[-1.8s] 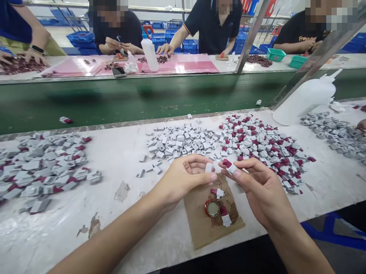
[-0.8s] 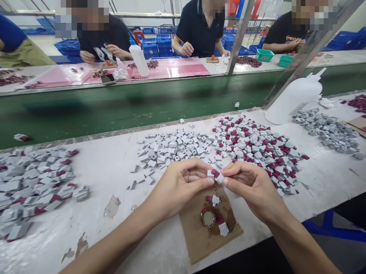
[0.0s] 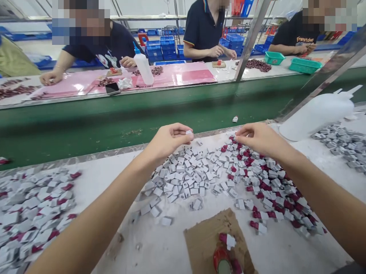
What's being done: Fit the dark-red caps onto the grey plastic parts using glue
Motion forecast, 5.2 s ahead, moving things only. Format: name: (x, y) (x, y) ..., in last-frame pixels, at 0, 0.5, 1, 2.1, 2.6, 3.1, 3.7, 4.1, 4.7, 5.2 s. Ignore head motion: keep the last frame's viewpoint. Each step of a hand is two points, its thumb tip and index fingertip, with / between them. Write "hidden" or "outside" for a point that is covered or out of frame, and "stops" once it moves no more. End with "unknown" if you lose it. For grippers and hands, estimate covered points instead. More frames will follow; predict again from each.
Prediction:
small grey plastic part: (189, 133) (189, 153) (221, 172) (255, 213) (252, 217) (222, 186) (152, 131) (160, 132) (57, 170) (57, 170)
grey piece with dark-red cap: hidden hidden (250, 176) (285, 239) (273, 240) (232, 192) (157, 131) (162, 131) (63, 168) (63, 168)
grey piece with dark-red cap: (235, 119) (235, 119) (235, 119) (235, 119) (235, 119) (235, 119) (176, 121) (249, 155) (257, 247) (240, 273)
small grey plastic part: hidden hidden hidden hidden hidden hidden hidden hidden (199, 146) (208, 223)
left hand: (202, 137)/(195, 135) (201, 157)/(194, 152) (235, 173)/(225, 164) (265, 208)/(256, 189) (263, 219)/(249, 199) (231, 186)/(219, 176) (160, 133)/(155, 132) (166, 134)/(167, 127) (196, 145)/(194, 146) (203, 208)/(201, 201)
right hand: (232, 139)/(233, 140) (218, 148)/(216, 150) (247, 162)/(246, 158) (274, 194)/(260, 189) (262, 197)/(257, 195) (231, 167)/(223, 164) (173, 127)/(171, 124) (248, 155)/(244, 151) (261, 253)/(255, 244) outside

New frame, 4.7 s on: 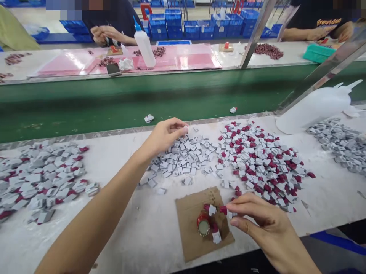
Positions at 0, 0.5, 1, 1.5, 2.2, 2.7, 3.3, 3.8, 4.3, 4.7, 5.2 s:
grey piece with dark-red cap: (228, 212) (210, 227) (212, 226) (227, 188) (217, 187) (164, 117) (161, 117) (85, 129) stops
small grey plastic part: (185, 128) (183, 182) (195, 181) (214, 184) (212, 184) (158, 119) (157, 119) (150, 128) stops
grey piece with dark-red cap: (233, 110) (233, 110) (233, 110) (233, 110) (233, 110) (226, 133) (217, 163) (228, 214) (217, 237) (212, 235) (232, 209)
small grey plastic part: hidden hidden hidden hidden hidden hidden hidden hidden (192, 170) (199, 180) (206, 187)
left hand: (190, 130)/(188, 132) (189, 181)/(189, 177) (199, 180)/(196, 173) (225, 182)/(221, 175) (224, 188)/(224, 182) (167, 121)/(165, 120) (173, 120)/(170, 114) (192, 163)/(191, 157) (195, 168)/(197, 169) (208, 178)/(201, 170) (216, 184)/(211, 174)
right hand: (230, 215)/(226, 209) (221, 237)/(211, 237) (224, 234)/(216, 235) (239, 178)/(239, 174) (226, 184)/(223, 179) (184, 116)/(187, 112) (216, 167)/(218, 163) (233, 216)/(229, 212) (226, 241)/(220, 241) (221, 239)/(215, 241) (236, 209)/(236, 205)

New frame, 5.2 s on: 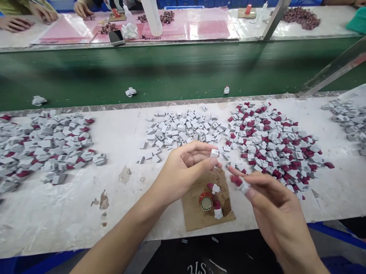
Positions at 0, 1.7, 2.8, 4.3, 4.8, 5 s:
grey piece with dark-red cap: (240, 183) hidden (82, 91) stops
small grey plastic part: (214, 154) hidden (83, 80) stops
grey piece with dark-red cap: (226, 90) (189, 88) (215, 201) (246, 155) (215, 103) (193, 85)
small grey plastic part: hidden hidden (196, 96) hidden (211, 103) (188, 85)
grey piece with dark-red cap: (337, 81) (337, 81) (337, 81) (337, 81) (337, 81) (215, 92)
right hand: (242, 187)/(243, 182) (190, 91)/(188, 90) (227, 211)/(217, 210) (245, 161)/(246, 156) (229, 109)/(224, 104) (219, 92)/(214, 89)

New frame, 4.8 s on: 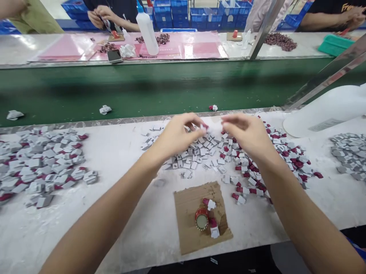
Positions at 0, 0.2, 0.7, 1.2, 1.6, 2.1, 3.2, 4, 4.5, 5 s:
grey piece with dark-red cap: (206, 126) (187, 104) (75, 126) stops
small grey plastic part: (202, 127) (182, 104) (71, 127) stops
grey piece with dark-red cap: (213, 108) (208, 108) (212, 117) (226, 219) (211, 230) (214, 227) (235, 187) (201, 111) (183, 108) (156, 123)
small grey plastic part: hidden hidden hidden (206, 155) (201, 173) (190, 190) (226, 184) (196, 110) (182, 115) (152, 124)
grey piece with dark-red cap: hidden hidden hidden hidden hidden hidden hidden (227, 149) (225, 150) (227, 158)
left hand: (205, 130)/(204, 128) (187, 108)/(185, 107) (190, 133)/(195, 128) (206, 157)/(204, 155) (206, 175)/(206, 169) (195, 192)/(196, 188) (237, 196)/(231, 183) (198, 113)/(197, 114) (179, 109)/(179, 110) (207, 143)/(209, 136)
right hand: (222, 125)/(217, 120) (213, 107)/(208, 104) (215, 119)/(211, 118) (233, 220)/(229, 220) (221, 233)/(212, 235) (223, 225)/(219, 225) (237, 185)/(236, 178) (227, 153)/(225, 149) (226, 153)/(222, 151) (232, 160)/(227, 154)

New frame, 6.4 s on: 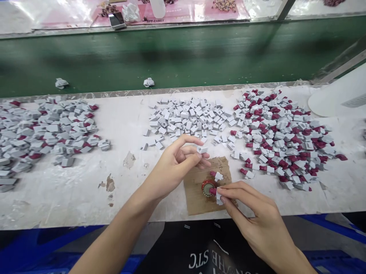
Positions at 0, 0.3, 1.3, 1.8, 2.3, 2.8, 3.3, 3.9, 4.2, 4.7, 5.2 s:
grey piece with dark-red cap: (216, 193) (216, 193) (236, 154) (223, 101) (195, 73) (114, 56) stops
small grey plastic part: (202, 150) (204, 150) (230, 149) (221, 99) (190, 72) (132, 63) stops
grey piece with dark-red cap: hidden hidden (236, 132) (236, 132) (235, 133) (244, 131) (229, 180) (217, 191) (222, 188) (259, 146) (254, 147)
small grey plastic part: hidden hidden hidden hidden hidden hidden hidden (216, 138) (212, 139) (238, 143) (242, 145)
left hand: (207, 152)/(204, 147) (208, 154)/(203, 145) (237, 162)/(233, 155) (217, 113)/(217, 110) (191, 78)/(191, 77) (220, 125)/(222, 123) (226, 126)/(227, 126) (223, 144)/(218, 138) (218, 146)/(214, 142) (246, 157)/(237, 146) (248, 158)/(243, 150)
right hand: (225, 198)/(215, 196) (225, 198)/(216, 197) (237, 159)/(237, 154) (239, 135)/(233, 129) (237, 136)/(234, 139) (246, 139)/(241, 137) (238, 185)/(229, 181) (226, 197)/(213, 194) (231, 192)/(222, 189) (258, 153)/(255, 148) (251, 155)/(251, 150)

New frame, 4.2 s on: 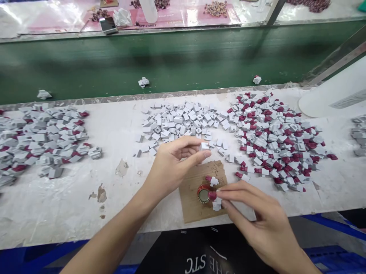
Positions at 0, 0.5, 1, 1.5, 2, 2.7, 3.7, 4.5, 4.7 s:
grey piece with dark-red cap: (215, 197) (249, 156) (244, 156) (217, 102) (192, 78) (126, 91) stops
small grey plastic part: (205, 146) (230, 151) (233, 153) (212, 104) (187, 79) (123, 93) stops
grey piece with dark-red cap: (257, 80) (257, 80) (257, 80) (257, 80) (216, 76) (216, 193) (213, 197) (209, 205) (210, 205)
small grey plastic part: hidden hidden hidden hidden hidden hidden (226, 120) (191, 153) (189, 154)
left hand: (212, 152)/(207, 148) (239, 163)/(231, 152) (242, 164)/(236, 156) (214, 112)/(212, 109) (189, 86)/(188, 81) (211, 106)/(210, 106) (225, 126)/(226, 123) (196, 154)/(200, 151) (189, 158)/(190, 158)
right hand: (226, 199)/(217, 197) (251, 158)/(248, 154) (244, 161)/(245, 155) (228, 105)/(225, 100) (221, 84)/(215, 83) (227, 203)/(219, 202) (224, 204)/(216, 206) (221, 207)/(214, 206) (221, 207)/(215, 205)

